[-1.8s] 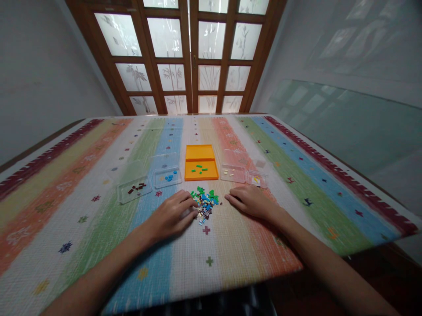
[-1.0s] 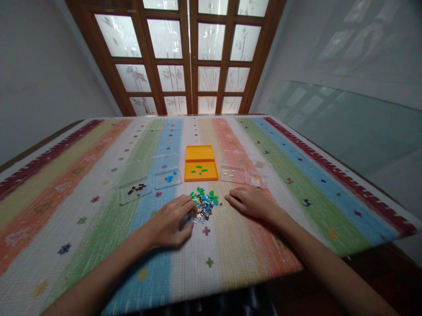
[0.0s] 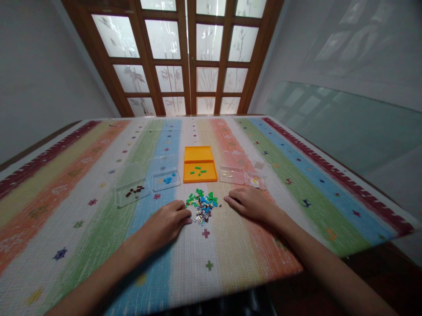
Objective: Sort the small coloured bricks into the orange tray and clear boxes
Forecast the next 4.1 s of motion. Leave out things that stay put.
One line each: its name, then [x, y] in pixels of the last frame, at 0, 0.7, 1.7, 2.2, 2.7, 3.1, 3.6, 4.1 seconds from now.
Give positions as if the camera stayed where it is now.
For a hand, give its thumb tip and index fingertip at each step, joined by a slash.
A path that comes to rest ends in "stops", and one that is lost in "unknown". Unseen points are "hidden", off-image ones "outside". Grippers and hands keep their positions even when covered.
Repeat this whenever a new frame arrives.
small blue brick: [190, 219] [187, 216] [172, 177] [173, 177] [172, 176] hidden hidden hidden
left hand: [190, 218]/[190, 223] [182, 218]/[187, 224] [170, 177]/[171, 178] [171, 176]/[173, 178] [172, 175]/[176, 176] [171, 178]/[175, 174] [176, 178]/[171, 187] [182, 201]/[174, 211]
right hand: [226, 199]/[234, 207] [226, 199]/[234, 206] [225, 199]/[233, 205] [225, 199]/[232, 205] [225, 198]/[232, 205] [225, 199]/[232, 206] [225, 199]/[233, 205] [220, 197]/[219, 199]

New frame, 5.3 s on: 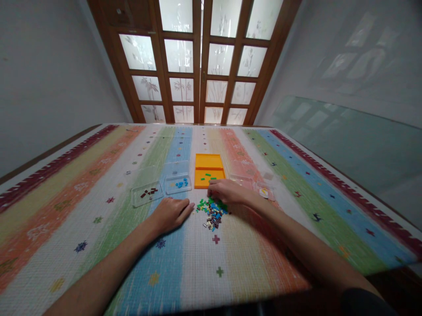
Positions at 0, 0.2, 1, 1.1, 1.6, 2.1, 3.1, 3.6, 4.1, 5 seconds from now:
small green bricks: hidden hidden hidden hidden hidden [214, 197] [212, 198] [210, 181] [205, 177] [206, 175]
right hand: [215, 196]/[209, 199] [216, 197]/[210, 199] [215, 196]/[211, 199] [216, 197]/[212, 200] [215, 196]/[214, 196] [215, 199]/[212, 201] [216, 200]/[211, 203] [212, 182]/[207, 183] [208, 176]/[203, 178] [209, 176]/[202, 176]

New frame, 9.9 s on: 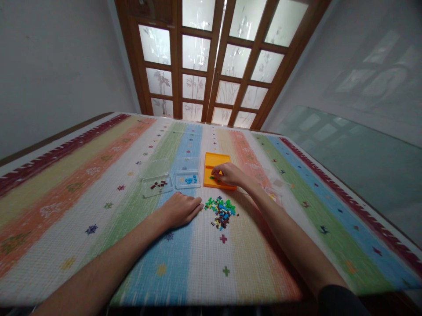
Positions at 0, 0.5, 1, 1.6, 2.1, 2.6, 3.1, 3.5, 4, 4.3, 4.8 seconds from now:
small cream bricks: hidden hidden hidden hidden hidden hidden [231, 212] [230, 205] [214, 204] stops
right hand: [216, 175]/[211, 177] [219, 176]/[215, 179] [227, 186]/[222, 188] [234, 213]/[228, 215] [234, 217]/[229, 216] [234, 213]/[232, 215] [234, 215]/[232, 216] [235, 211]/[229, 210] [218, 207]/[212, 209] [214, 208]/[211, 210] [217, 204]/[217, 206]

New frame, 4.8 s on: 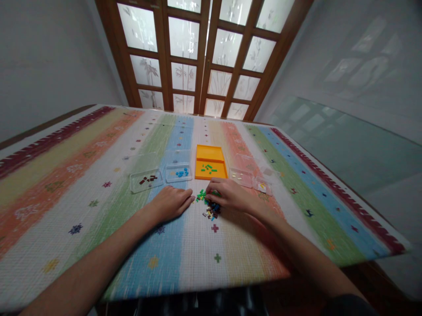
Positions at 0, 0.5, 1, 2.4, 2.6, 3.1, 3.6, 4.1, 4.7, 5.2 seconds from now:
small cream bricks: [206, 195] [205, 194] [210, 190] [215, 193] [215, 193] [215, 194] [245, 174] stops
right hand: [208, 196]/[208, 198] [206, 195]/[207, 198] [211, 193]/[210, 196] [219, 196]/[221, 203] [219, 195]/[222, 203] [218, 196]/[221, 203] [246, 175]/[246, 181] [243, 179]/[242, 182] [243, 180]/[241, 180] [246, 179]/[245, 180]

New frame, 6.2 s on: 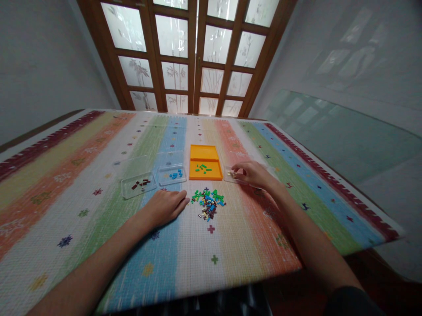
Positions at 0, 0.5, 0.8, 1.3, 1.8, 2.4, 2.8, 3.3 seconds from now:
right hand: [235, 175]/[231, 173] [236, 176]/[233, 173] [237, 176]/[234, 174] [238, 176]/[234, 174] [237, 176]/[235, 175] [224, 198]/[218, 200] [211, 214]/[206, 217] [208, 215]/[204, 219]

